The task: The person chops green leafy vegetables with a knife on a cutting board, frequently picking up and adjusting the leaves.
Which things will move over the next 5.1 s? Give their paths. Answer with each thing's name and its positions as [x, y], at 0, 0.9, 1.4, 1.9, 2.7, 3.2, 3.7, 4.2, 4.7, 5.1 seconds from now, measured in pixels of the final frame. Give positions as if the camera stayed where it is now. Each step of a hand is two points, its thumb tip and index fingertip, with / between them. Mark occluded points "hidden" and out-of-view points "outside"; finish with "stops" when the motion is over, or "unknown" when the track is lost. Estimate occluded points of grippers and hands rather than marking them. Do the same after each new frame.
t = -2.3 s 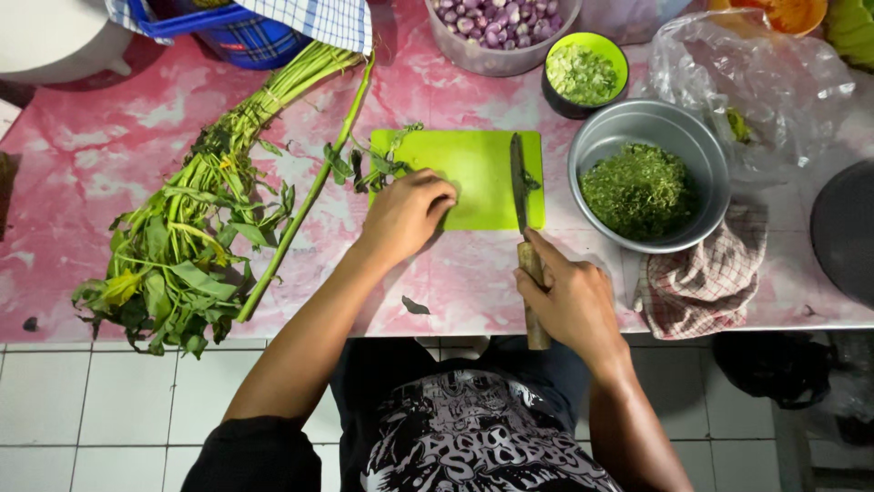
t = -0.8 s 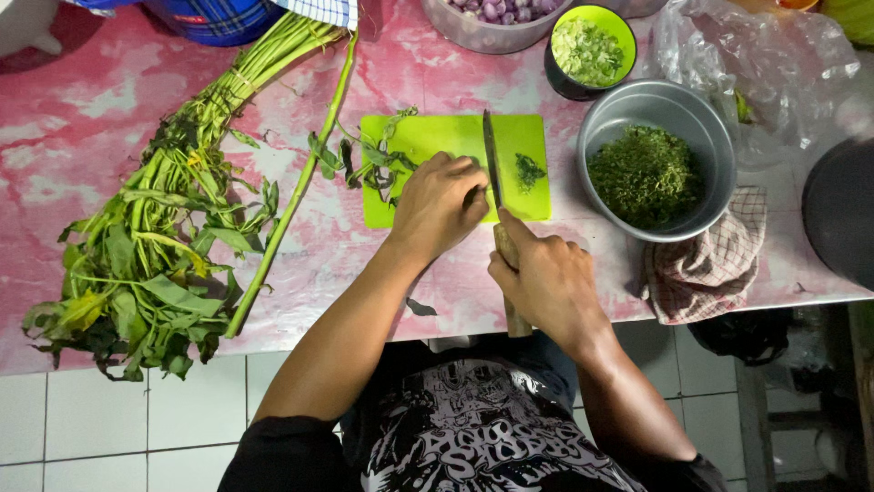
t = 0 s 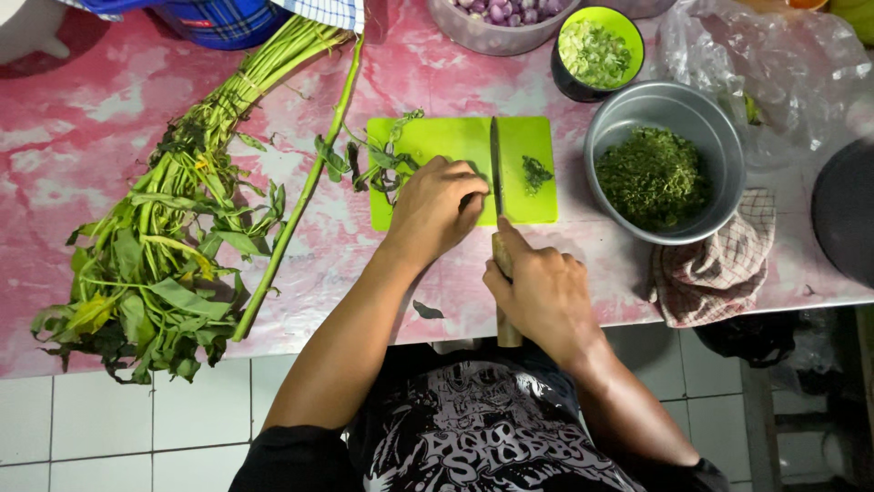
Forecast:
right hand: [491, 266]/[503, 217] [487, 255]/[499, 211] [481, 260]/[495, 214] [478, 257]/[492, 214] [478, 258]/[490, 214] [475, 258]/[490, 211] [474, 257]/[491, 212] [474, 259]/[491, 214] [494, 259]/[512, 213] [480, 269]/[499, 221]

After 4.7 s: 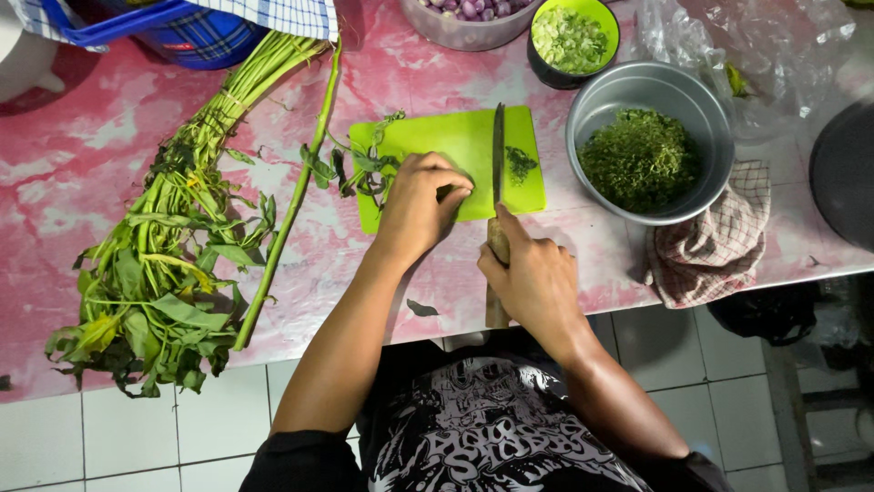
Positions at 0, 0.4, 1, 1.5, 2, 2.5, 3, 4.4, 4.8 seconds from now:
knife with wooden handle: [497, 215] [482, 222] [478, 220] [480, 219] [480, 227] [478, 220] [479, 214] [475, 208] [474, 209]
left hand: [469, 194]/[469, 186] [468, 193]/[465, 185] [464, 194]/[460, 190] [461, 195]/[452, 191] [455, 196]/[456, 189] [456, 199]/[457, 198] [454, 213]/[454, 205] [456, 193]/[457, 190] [456, 189]/[460, 183]
right hand: [484, 249]/[499, 203] [470, 260]/[486, 212] [465, 257]/[477, 210] [469, 254]/[481, 204] [471, 262]/[484, 213] [465, 260]/[478, 211] [469, 252]/[482, 204] [465, 245]/[477, 198] [464, 247]/[476, 200]

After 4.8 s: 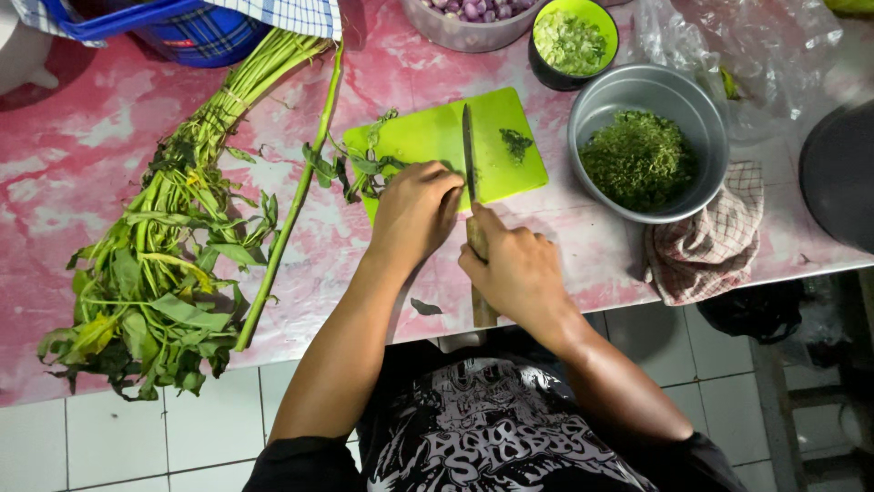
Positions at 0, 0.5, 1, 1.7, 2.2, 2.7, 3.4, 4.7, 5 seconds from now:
knife with wooden handle: [475, 213] [473, 217] [469, 218] [468, 220] [468, 220] [468, 219] [485, 218] [527, 207] [486, 219]
left hand: [457, 193]/[461, 186] [458, 192]/[460, 186] [456, 194]/[461, 187] [456, 201]/[459, 194] [457, 207]/[458, 195] [458, 209]/[458, 193] [459, 191]/[460, 184] [464, 189]/[461, 180] [448, 190]/[446, 177]
right hand: [466, 252]/[478, 204] [464, 254]/[476, 205] [457, 255]/[473, 212] [459, 256]/[472, 211] [458, 256]/[471, 213] [458, 255]/[470, 213] [475, 254]/[487, 207] [519, 248]/[531, 197] [486, 260]/[488, 208]

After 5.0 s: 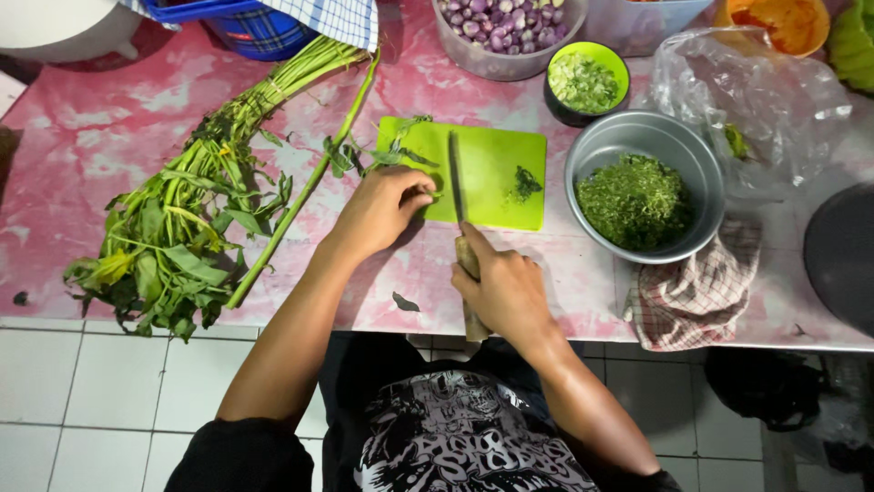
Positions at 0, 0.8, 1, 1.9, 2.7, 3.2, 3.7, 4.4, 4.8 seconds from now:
knife with wooden handle: [462, 232] [486, 223] [484, 228] [472, 215] [468, 226] stops
small bunch of green leaves: [419, 187] [454, 180] [449, 184] [443, 180] [445, 183] [448, 191] stops
left hand: [431, 200]/[431, 188] [465, 200]/[470, 192] [462, 198]/[466, 192] [458, 193]/[460, 187] [459, 197]/[463, 188] stops
right hand: [455, 270]/[465, 222] [476, 258]/[490, 213] [477, 263]/[488, 218] [460, 248]/[476, 208] [454, 258]/[472, 219] [452, 252]/[470, 215] [452, 257]/[472, 216] stops

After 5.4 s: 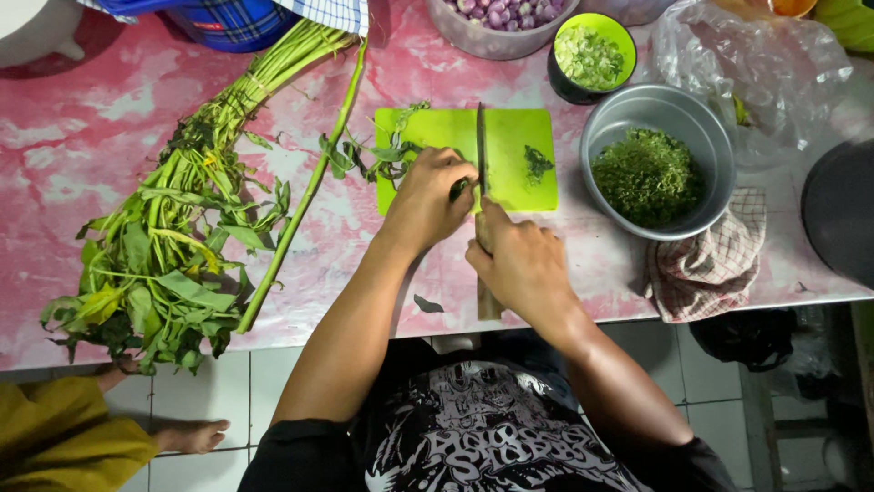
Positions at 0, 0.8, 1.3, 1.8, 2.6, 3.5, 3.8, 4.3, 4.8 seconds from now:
knife with wooden handle: [483, 210] [482, 221] [480, 214] [482, 214] [480, 224] [521, 216] [531, 211] [512, 217] [504, 221]
small bunch of green leaves: [459, 182] [461, 183] [460, 184] [460, 179] [459, 182] [460, 182] [483, 177] [486, 170] [484, 169]
left hand: [471, 190]/[473, 181] [472, 192]/[473, 182] [473, 192]/[475, 183] [472, 189]/[472, 178] [469, 188]/[472, 180] [472, 191]/[472, 182] [492, 187]/[494, 179] stops
right hand: [472, 243]/[485, 202] [469, 258]/[485, 210] [468, 248]/[481, 202] [473, 250]/[486, 203] [467, 260]/[481, 216] [511, 254]/[525, 206] [519, 248]/[534, 201] [503, 253]/[514, 212] [495, 256]/[510, 216]

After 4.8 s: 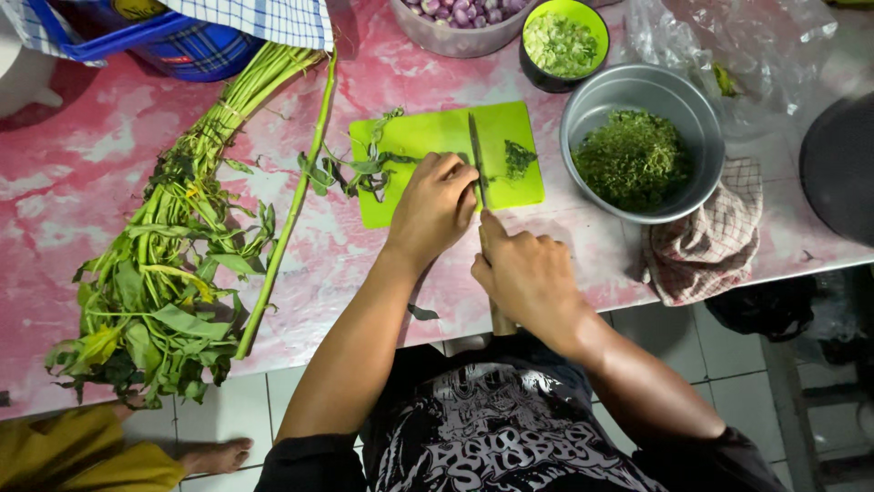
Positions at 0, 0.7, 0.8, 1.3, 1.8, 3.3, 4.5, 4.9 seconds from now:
right hand: [481, 258]/[493, 216] [474, 259]/[485, 214] [474, 250]/[482, 206] [477, 253]/[486, 210] [472, 262]/[483, 216] [472, 264]/[483, 216] [470, 249]/[479, 202] [471, 251]/[478, 203]

